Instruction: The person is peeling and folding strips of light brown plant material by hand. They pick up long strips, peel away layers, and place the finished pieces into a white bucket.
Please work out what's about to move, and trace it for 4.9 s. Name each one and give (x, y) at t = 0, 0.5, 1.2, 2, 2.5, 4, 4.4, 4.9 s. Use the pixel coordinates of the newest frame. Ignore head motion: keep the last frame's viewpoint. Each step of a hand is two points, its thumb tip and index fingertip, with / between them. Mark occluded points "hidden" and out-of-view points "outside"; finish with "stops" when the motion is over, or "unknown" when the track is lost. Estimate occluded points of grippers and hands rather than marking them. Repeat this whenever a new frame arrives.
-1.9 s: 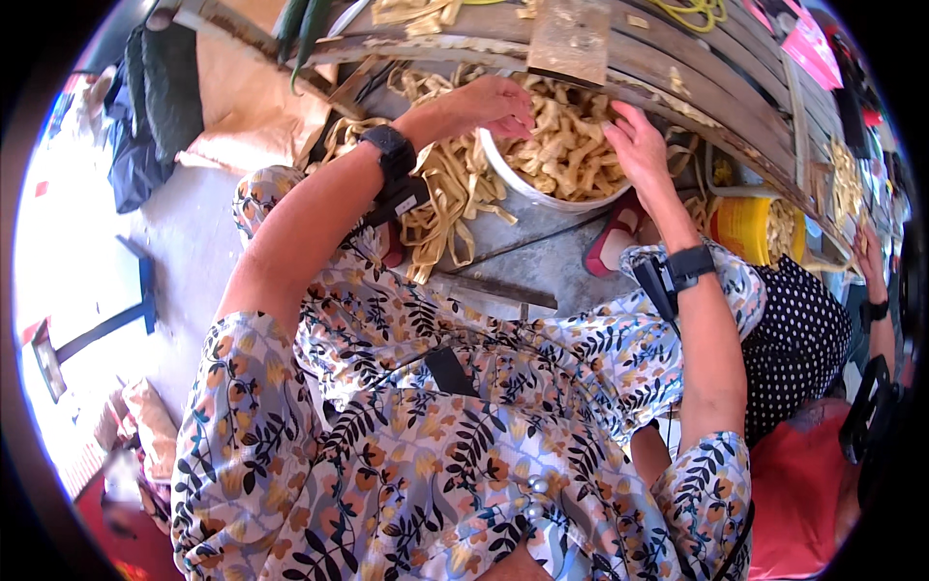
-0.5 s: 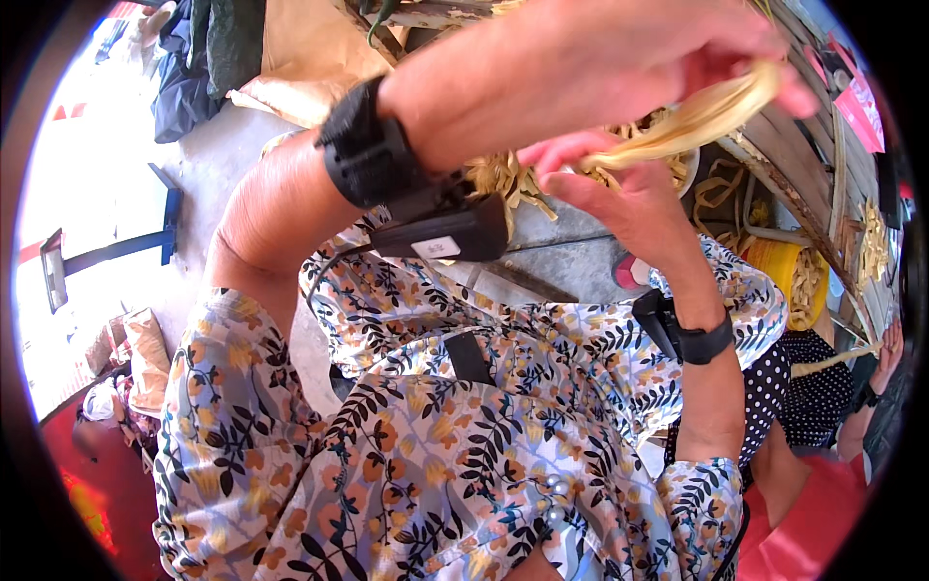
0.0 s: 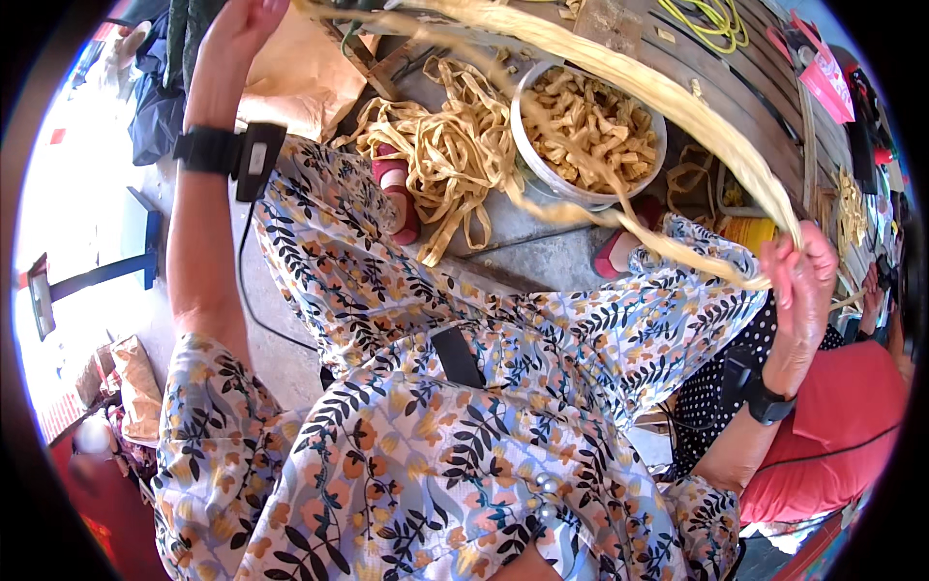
long light brown strip: (624, 70) (495, 226) (559, 143) (603, 122) (626, 97) (625, 85) (621, 89) (607, 93)
left hand: outside (470, 118)/(481, 115) (559, 157)/(564, 139) (573, 116)/(565, 106) (586, 109)/(583, 125) (601, 87)/(607, 106) (599, 95)/(597, 112) (589, 88)/(585, 110)
right hand: (795, 246)/(779, 245) (536, 248)/(535, 246) (561, 149)/(559, 139) (622, 111)/(611, 122) (616, 110)/(587, 99) (660, 75)/(653, 68) (613, 87)/(611, 86) (622, 89)/(616, 86)

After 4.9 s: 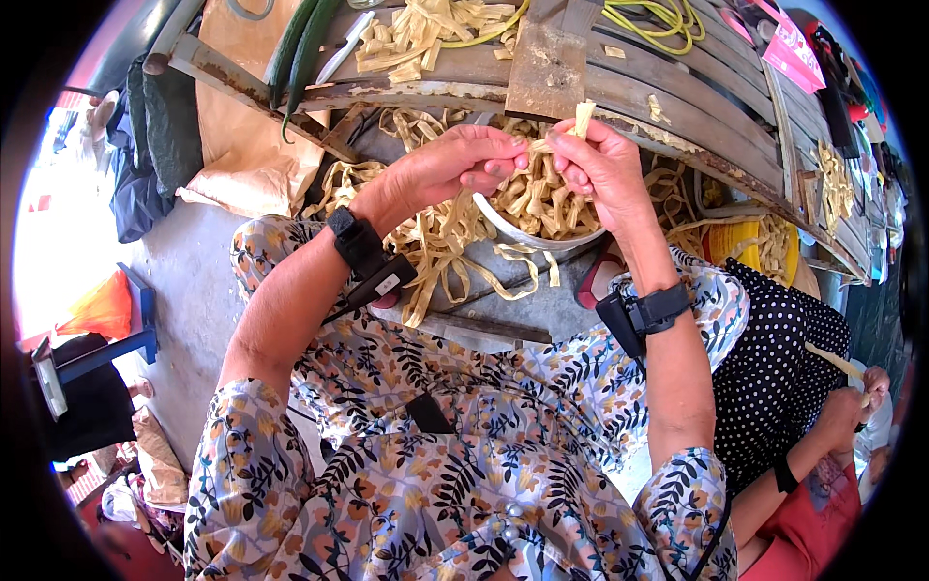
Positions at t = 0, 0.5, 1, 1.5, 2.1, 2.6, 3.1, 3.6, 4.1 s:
long light brown strip: (540, 145) (549, 129) (565, 68) (560, 33) (562, 28) (514, 72) (566, 133) (561, 172) (590, 143)
left hand: (520, 145)/(520, 170) (524, 132)/(529, 152) (536, 66)/(537, 73) (532, 31)/(532, 39) (534, 27)/(529, 34) (531, 55)/(546, 63) (554, 141)/(560, 139) (534, 163)/(537, 159) (545, 124)/(549, 147)
right hand: (555, 137)/(550, 133) (566, 119)/(565, 118) (603, 66)/(588, 72) (592, 31)/(585, 39) (590, 26)/(584, 35) (580, 128)/(576, 117) (588, 129)/(585, 124) (568, 165)/(568, 175) (575, 168)/(537, 154)

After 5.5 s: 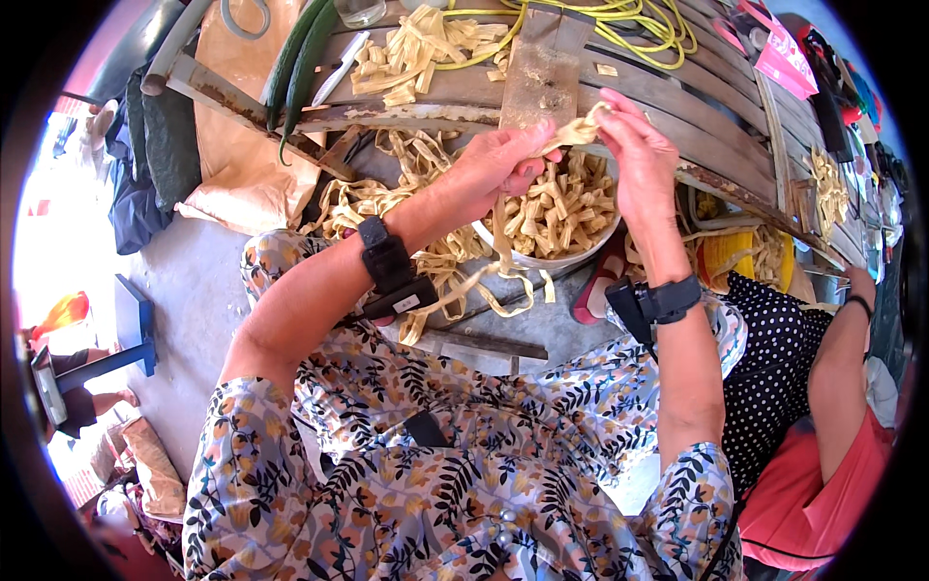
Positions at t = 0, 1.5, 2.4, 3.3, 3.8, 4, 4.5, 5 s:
long light brown strip: (572, 134) (562, 152) (565, 141) (550, 142) (555, 106) (559, 67) (560, 48) (525, 47)
left hand: (550, 132)/(557, 158) (561, 148)/(565, 173) (545, 149)/(550, 173) (527, 147)/(527, 161) (526, 109)/(530, 116) (529, 67)/(527, 75) (533, 46)/(527, 58) (517, 57)/(522, 66)
right hand: (596, 122)/(592, 115) (574, 126)/(572, 138) (559, 139)/(555, 134) (568, 137)/(566, 130) (580, 97)/(583, 95) (586, 63)/(582, 67) (589, 44)/(582, 53) (583, 80)/(581, 82)

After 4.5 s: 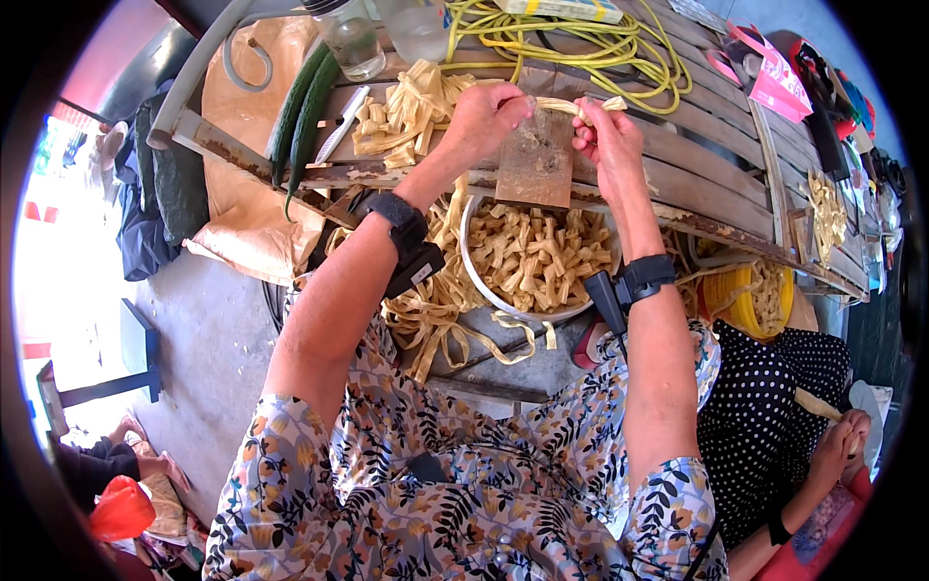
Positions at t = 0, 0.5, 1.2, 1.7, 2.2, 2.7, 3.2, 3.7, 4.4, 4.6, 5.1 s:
long light brown strip: (556, 105) (521, 106) (542, 198) (537, 218) (521, 220) (518, 221) (530, 255) (563, 229) (551, 214) (544, 223) (569, 203)
left hand: (529, 105)/(523, 116) (513, 118)/(519, 125) (520, 214)/(526, 223) (516, 216)/(519, 218) (523, 225)/(519, 218) (523, 230)/(522, 222) (521, 265)/(524, 257) (519, 223)/(528, 249) (530, 201)/(540, 207) (540, 214)/(535, 222) (542, 209)/(550, 221)
right hand: (584, 100)/(578, 108) (578, 137)/(576, 138) (585, 195)/(578, 186) (561, 226)/(551, 205) (539, 230)/(538, 220) (544, 236)/(544, 224) (543, 249)/(540, 258) (555, 264)/(514, 239) (543, 219)/(545, 208) (539, 222)/(539, 221) (595, 185)/(590, 179)

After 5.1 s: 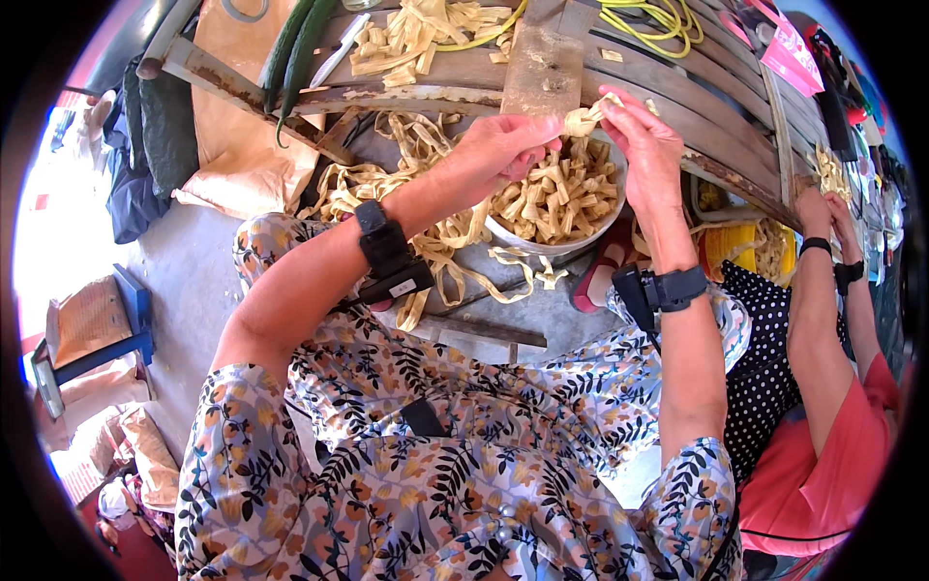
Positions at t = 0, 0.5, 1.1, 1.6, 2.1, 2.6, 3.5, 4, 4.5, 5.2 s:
long light brown strip: (579, 122) (559, 138) (553, 90) (561, 33) (549, 40) (547, 123) (557, 155) (568, 151) (562, 159) (556, 149)
left hand: (550, 126)/(558, 141) (539, 141)/(535, 166) (525, 88)/(524, 109) (528, 32)/(528, 44) (523, 36)/(518, 47) (542, 131)/(537, 144) (537, 169)/(545, 165) (525, 132)/(526, 150) (556, 164)/(569, 180) (550, 132)/(554, 156)
right hand: (606, 106)/(601, 101) (566, 128)/(563, 123) (583, 84)/(574, 86) (597, 34)/(597, 51) (581, 46)/(580, 56) (594, 152)/(601, 141) (578, 136)/(569, 139) (554, 187)/(521, 182) (545, 163)/(548, 131) (575, 138)/(574, 131)

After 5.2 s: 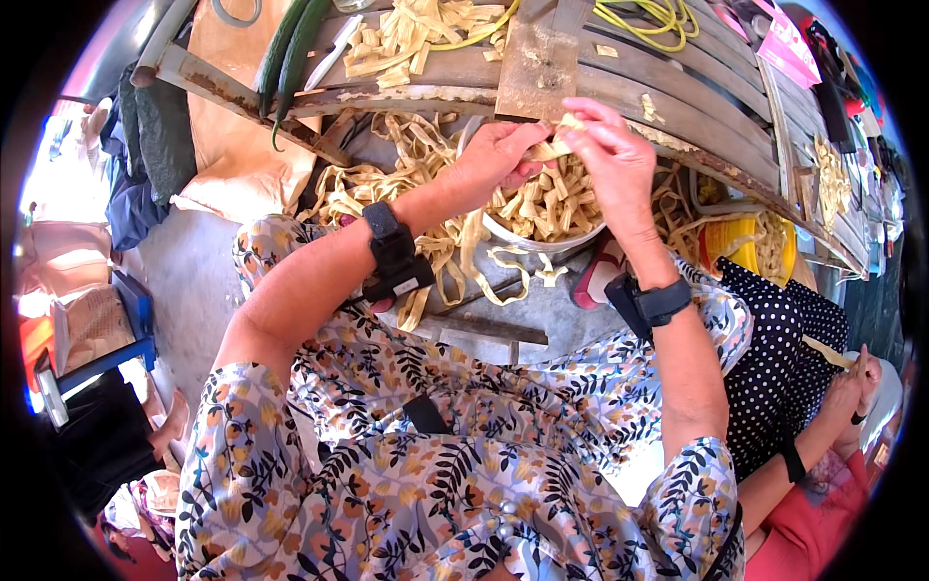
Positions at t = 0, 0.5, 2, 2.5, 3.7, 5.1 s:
long light brown strip: (552, 147) (556, 137) (551, 143) (547, 136) (558, 29) (563, 179)
left hand: (546, 129)/(550, 154) (536, 141)/(527, 165) (536, 144)/(536, 163) (529, 137)/(527, 157) (533, 25)/(531, 36) (533, 173)/(539, 161)
right hand: (570, 135)/(569, 128) (565, 139)/(557, 129) (571, 135)/(567, 127) (573, 125)/(562, 129) (584, 29)/(580, 31) (549, 155)/(542, 170)

